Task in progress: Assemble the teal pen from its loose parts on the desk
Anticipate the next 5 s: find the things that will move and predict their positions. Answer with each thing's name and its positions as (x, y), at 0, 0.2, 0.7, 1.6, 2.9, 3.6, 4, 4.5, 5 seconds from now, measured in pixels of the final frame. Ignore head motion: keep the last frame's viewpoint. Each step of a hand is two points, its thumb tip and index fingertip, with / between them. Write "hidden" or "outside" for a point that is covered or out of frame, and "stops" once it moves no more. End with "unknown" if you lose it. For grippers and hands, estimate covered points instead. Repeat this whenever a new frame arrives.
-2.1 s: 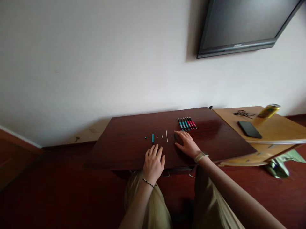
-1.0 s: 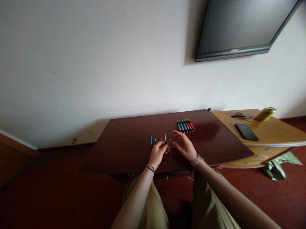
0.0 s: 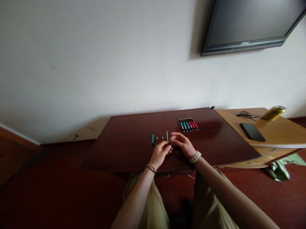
right hand: (173, 141)/(172, 134) (173, 142)/(171, 135) (172, 142)/(170, 138) (174, 139)/(170, 135) (174, 140)/(171, 134) (174, 141)/(171, 134) (174, 140)/(171, 134) (172, 142)/(171, 141) (172, 142)/(171, 143)

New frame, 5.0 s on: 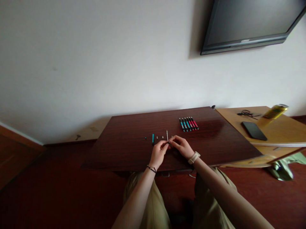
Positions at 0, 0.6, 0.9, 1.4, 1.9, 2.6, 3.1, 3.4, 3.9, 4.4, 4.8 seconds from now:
black pen grip section: (169, 142) (174, 134) (175, 131) (172, 132) (171, 133) (172, 134) (175, 133) (176, 136) (176, 135) (171, 131) (170, 131)
left hand: (168, 144)/(170, 142) (170, 145)/(171, 144) (177, 152)/(179, 143) (181, 153)/(177, 141) (180, 153)/(176, 141) (181, 153)/(176, 142) (180, 154)/(178, 139) (180, 154)/(179, 139) (175, 150)/(174, 143) (173, 151)/(176, 150) (171, 149)/(175, 149)
right hand: (171, 141)/(170, 143) (179, 132)/(178, 134) (177, 127)/(178, 128) (172, 128)/(172, 128) (171, 128)/(170, 129) (171, 131)/(172, 132) (174, 132)/(175, 132) (175, 133)/(175, 134) (177, 132)/(177, 133) (171, 128)/(172, 128) (169, 128)/(170, 128)

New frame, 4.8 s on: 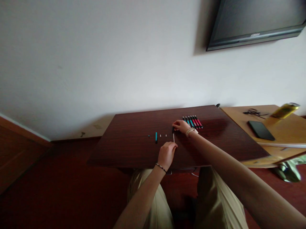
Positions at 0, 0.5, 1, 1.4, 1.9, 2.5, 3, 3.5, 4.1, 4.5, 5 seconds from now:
black pen grip section: (173, 129) (173, 130) (173, 135) (174, 138) (178, 136) (183, 134) (182, 136) (181, 136) (181, 136) (181, 136) (179, 130)
white ink refill: (174, 138) (174, 138) (174, 140) (175, 141) (176, 141) (181, 139) stops
silver pen tip: hidden hidden hidden (174, 133) (179, 132) (184, 130) hidden hidden hidden hidden (177, 127)
right hand: (173, 126)/(173, 126) (173, 127)/(173, 127) (172, 133)/(173, 128) (174, 136)/(175, 133) (177, 136)/(178, 136) (183, 134)/(182, 130) (182, 135)/(181, 133) (181, 136)/(179, 134) (181, 136)/(180, 134) (181, 135)/(180, 133) (178, 131)/(179, 130)

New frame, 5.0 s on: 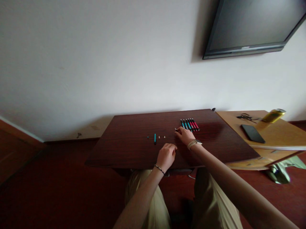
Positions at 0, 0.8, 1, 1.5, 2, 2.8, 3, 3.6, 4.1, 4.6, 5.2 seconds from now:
left hand: (173, 150)/(178, 150) (174, 150)/(178, 150) (174, 149)/(178, 149) (175, 149)/(178, 147) (163, 139)/(163, 134) (159, 136)/(160, 136) (162, 134)/(163, 134) (166, 135)/(166, 136) (165, 134)/(168, 134) stops
right hand: (176, 132)/(177, 132) (180, 138)/(181, 138) (181, 144)/(182, 145) (184, 143)/(182, 144) stops

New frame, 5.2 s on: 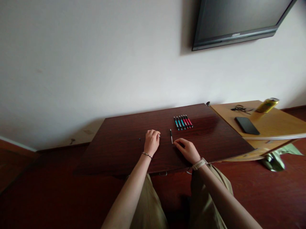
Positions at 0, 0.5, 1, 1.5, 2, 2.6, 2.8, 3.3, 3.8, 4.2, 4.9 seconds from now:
small white click plunger: hidden hidden hidden (151, 138) (150, 140) (148, 143) (148, 143) (154, 138) (157, 136) hidden hidden
small white click cam: hidden hidden hidden (160, 138) (159, 138) (149, 143) (149, 143) (154, 139) hidden hidden hidden
left hand: (158, 135)/(161, 135) (159, 135)/(161, 135) (159, 136)/(162, 136) (151, 140)/(153, 138) (146, 144)/(147, 143) (147, 145)/(148, 143) (148, 146)/(149, 144) (148, 145)/(147, 143) (145, 146)/(146, 142) (145, 145)/(146, 142) (148, 146)/(149, 144)
right hand: (176, 143)/(174, 144) (175, 143)/(174, 144) (175, 143)/(174, 144) (175, 144)/(174, 145) (163, 139)/(161, 136) (152, 146)/(149, 143) (151, 147)/(149, 141) (155, 140)/(153, 138) (160, 136)/(157, 135) (159, 138)/(155, 136) (166, 133)/(167, 125)

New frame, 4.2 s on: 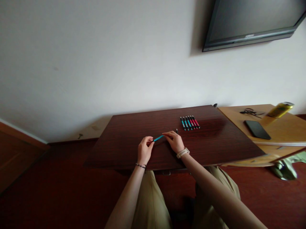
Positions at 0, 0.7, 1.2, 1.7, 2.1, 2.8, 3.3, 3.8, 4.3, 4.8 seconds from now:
teal pen barrel: (158, 139) (155, 138) (155, 139) (162, 141) (165, 143) (163, 141) (164, 140) stops
black pen grip section: (177, 132) (177, 132) (175, 132) (176, 131) (179, 131) (171, 137) stops
left hand: (153, 142)/(153, 139) (156, 143)/(156, 141) (156, 143)/(157, 141) (159, 146)/(161, 143) (161, 146)/(164, 144) (160, 144)/(161, 143) (160, 142)/(161, 140) stops
right hand: (166, 136)/(162, 134) (174, 131)/(175, 123) (177, 134)/(177, 132) (175, 133)/(176, 133) (177, 133)/(179, 131) (172, 138)/(170, 137) (174, 137)/(172, 136) (176, 139)/(175, 137) (175, 138)/(174, 140) (176, 139)/(176, 137)

